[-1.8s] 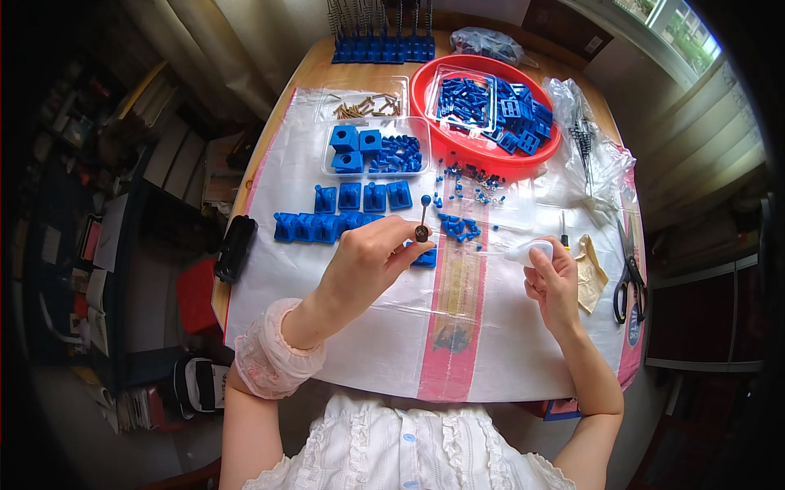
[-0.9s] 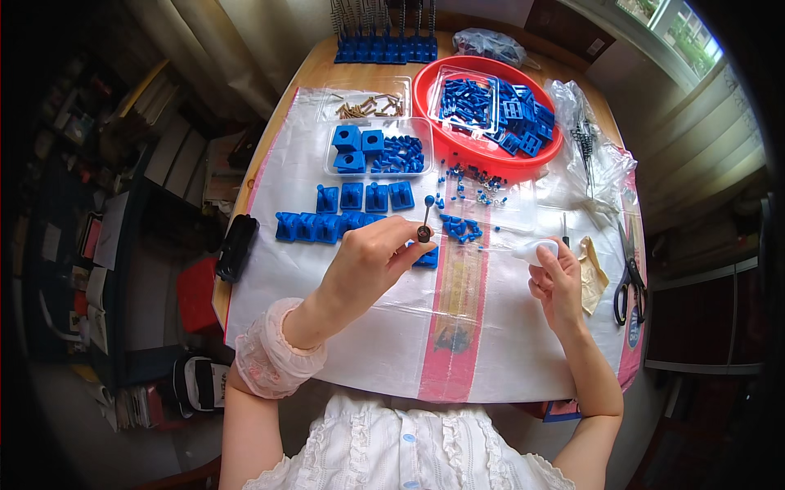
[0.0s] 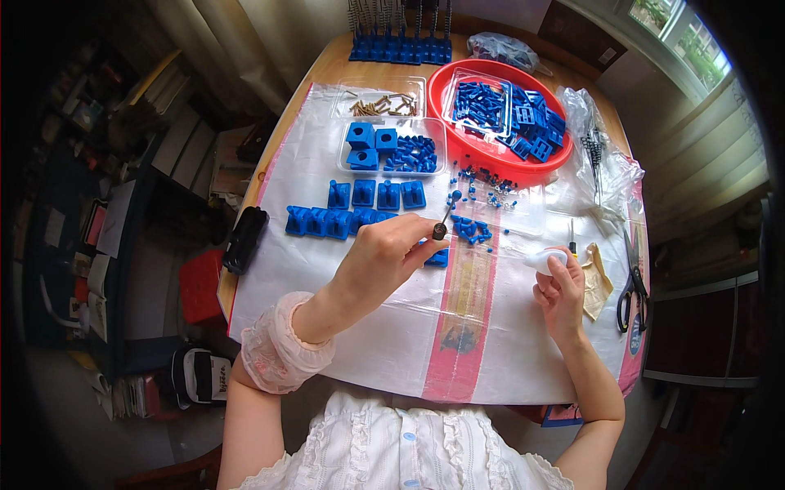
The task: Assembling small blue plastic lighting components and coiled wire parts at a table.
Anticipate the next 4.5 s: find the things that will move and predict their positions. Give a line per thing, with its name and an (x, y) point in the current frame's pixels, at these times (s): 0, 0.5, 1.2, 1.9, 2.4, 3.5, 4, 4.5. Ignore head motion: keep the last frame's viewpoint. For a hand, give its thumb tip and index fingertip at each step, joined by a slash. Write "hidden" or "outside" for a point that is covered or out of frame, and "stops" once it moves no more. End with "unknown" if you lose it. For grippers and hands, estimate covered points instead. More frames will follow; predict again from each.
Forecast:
white glue bottle with long nozzle: (548, 260) (574, 241) (548, 229) (534, 222) (535, 218) stops
right hand: (551, 257)/(546, 256) (584, 231)/(575, 238) (548, 218)/(556, 229) (535, 215)/(539, 222) (537, 214)/(540, 218) stops

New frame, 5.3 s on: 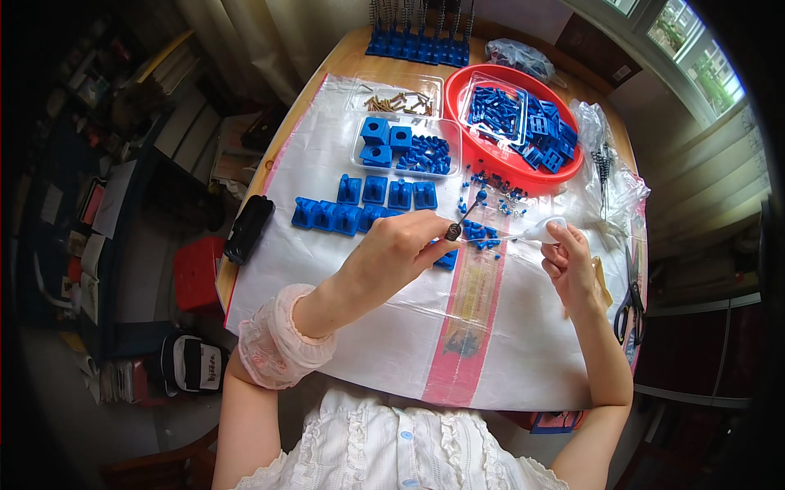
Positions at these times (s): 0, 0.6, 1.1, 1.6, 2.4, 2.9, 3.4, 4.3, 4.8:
white glue bottle with long nozzle: (547, 229) (547, 228) (546, 227) (545, 227) (544, 227) (544, 226) (548, 232) (557, 270) (537, 341)
right hand: (551, 224)/(549, 228) (550, 223)/(550, 226) (549, 222)/(548, 225) (550, 220)/(548, 225) (548, 219)/(547, 226) (548, 218)/(547, 224) (552, 226)/(552, 230) (562, 264)/(563, 269) (529, 341)/(548, 327)

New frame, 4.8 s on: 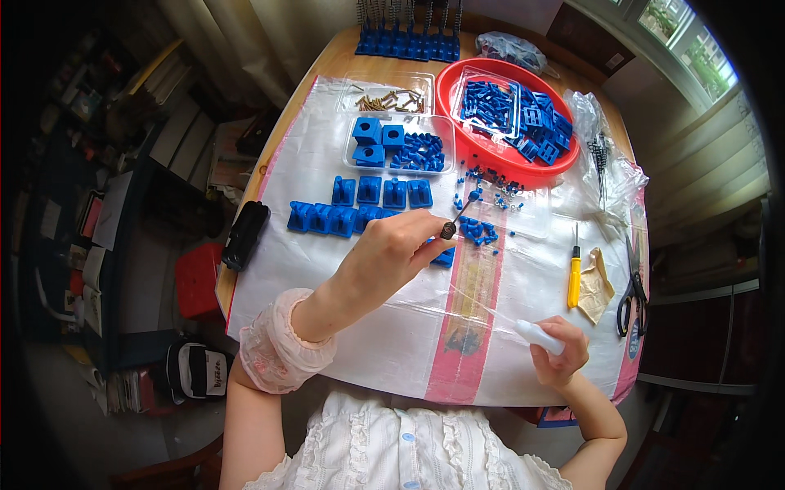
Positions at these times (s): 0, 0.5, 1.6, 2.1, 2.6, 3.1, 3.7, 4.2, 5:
black coiled wire rod with blue tip: (454, 223) (451, 223) (450, 224) (450, 223) (446, 225) (437, 223) (433, 224) (433, 223) (451, 222)
white glue bottle with long nozzle: (538, 336) (526, 322) (533, 314) (535, 315) (623, 279) (601, 204) (567, 214) stops
right hand: (531, 336)/(548, 321) (517, 325)/(533, 311) (523, 319)/(538, 307) (523, 319)/(540, 307) (612, 279)/(629, 281) (590, 199)/(593, 193) (561, 221)/(569, 206) (565, 223)/(583, 203) (447, 243)/(451, 232)

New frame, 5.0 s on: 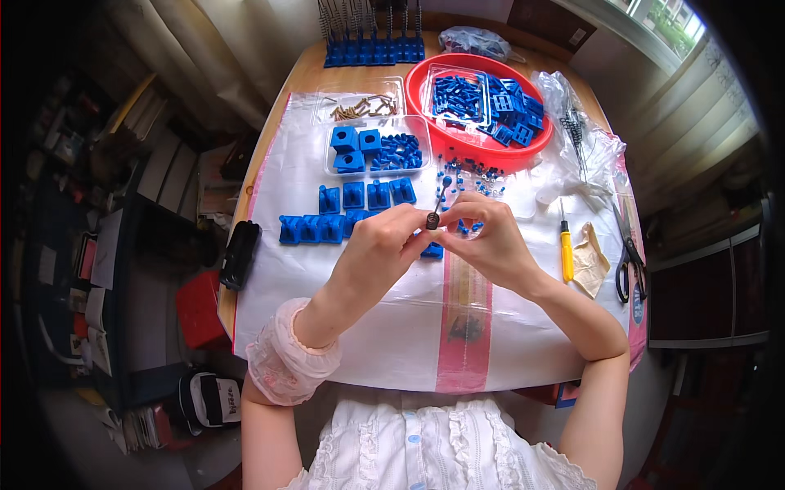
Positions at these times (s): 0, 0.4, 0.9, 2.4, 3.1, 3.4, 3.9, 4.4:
black coiled wire rod with blue tip: (435, 213) (442, 210) (442, 205) (471, 203) (481, 209) (478, 208) (487, 212) (491, 214)
left hand: (432, 237)/(429, 225) (434, 235)/(429, 225) (434, 231)/(425, 222) (428, 257)/(426, 234) (434, 256)/(427, 238) (434, 256)/(427, 240) stops
right hand: (435, 235)/(438, 224) (434, 236)/(439, 227) (430, 235)/(439, 228) (450, 237)/(454, 230) (454, 238)/(459, 228) (449, 235)/(454, 223) (456, 240)/(455, 228) (458, 240)/(458, 231)

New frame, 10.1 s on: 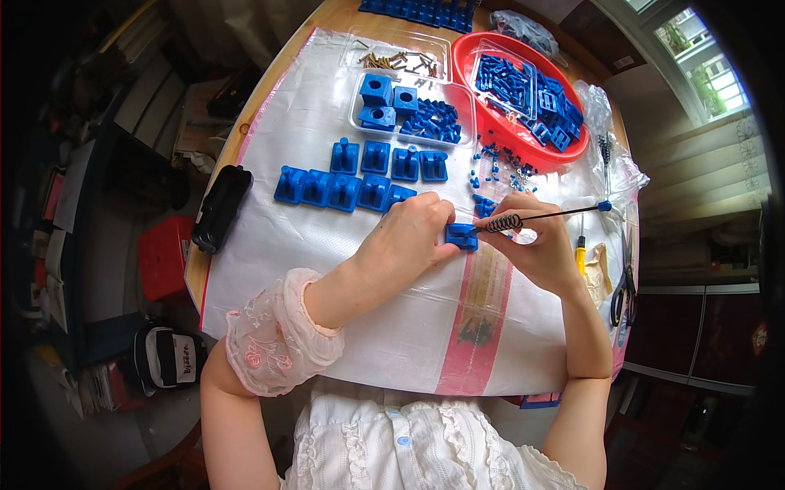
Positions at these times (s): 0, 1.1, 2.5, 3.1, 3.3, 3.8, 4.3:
black coiled wire rod with blue tip: (527, 219) (525, 217) (532, 208) (570, 178) (584, 183) (582, 168) (587, 167)
blue plastic square base with swivel stem: (461, 236) (461, 236) (463, 236) (482, 231) (486, 229) (481, 235) (478, 229)
left hand: (463, 248)/(444, 224) (454, 246)/(447, 224) (457, 246)/(450, 223) (476, 248)/(485, 210) (477, 244)/(492, 213) (493, 238)/(502, 221) (493, 228)/(498, 217)
right hand: (484, 236)/(483, 225) (485, 238)/(482, 224) (488, 233)/(484, 221) (512, 222)/(510, 206) (518, 220)/(517, 207) (516, 220)/(516, 208) (510, 216)/(507, 203)

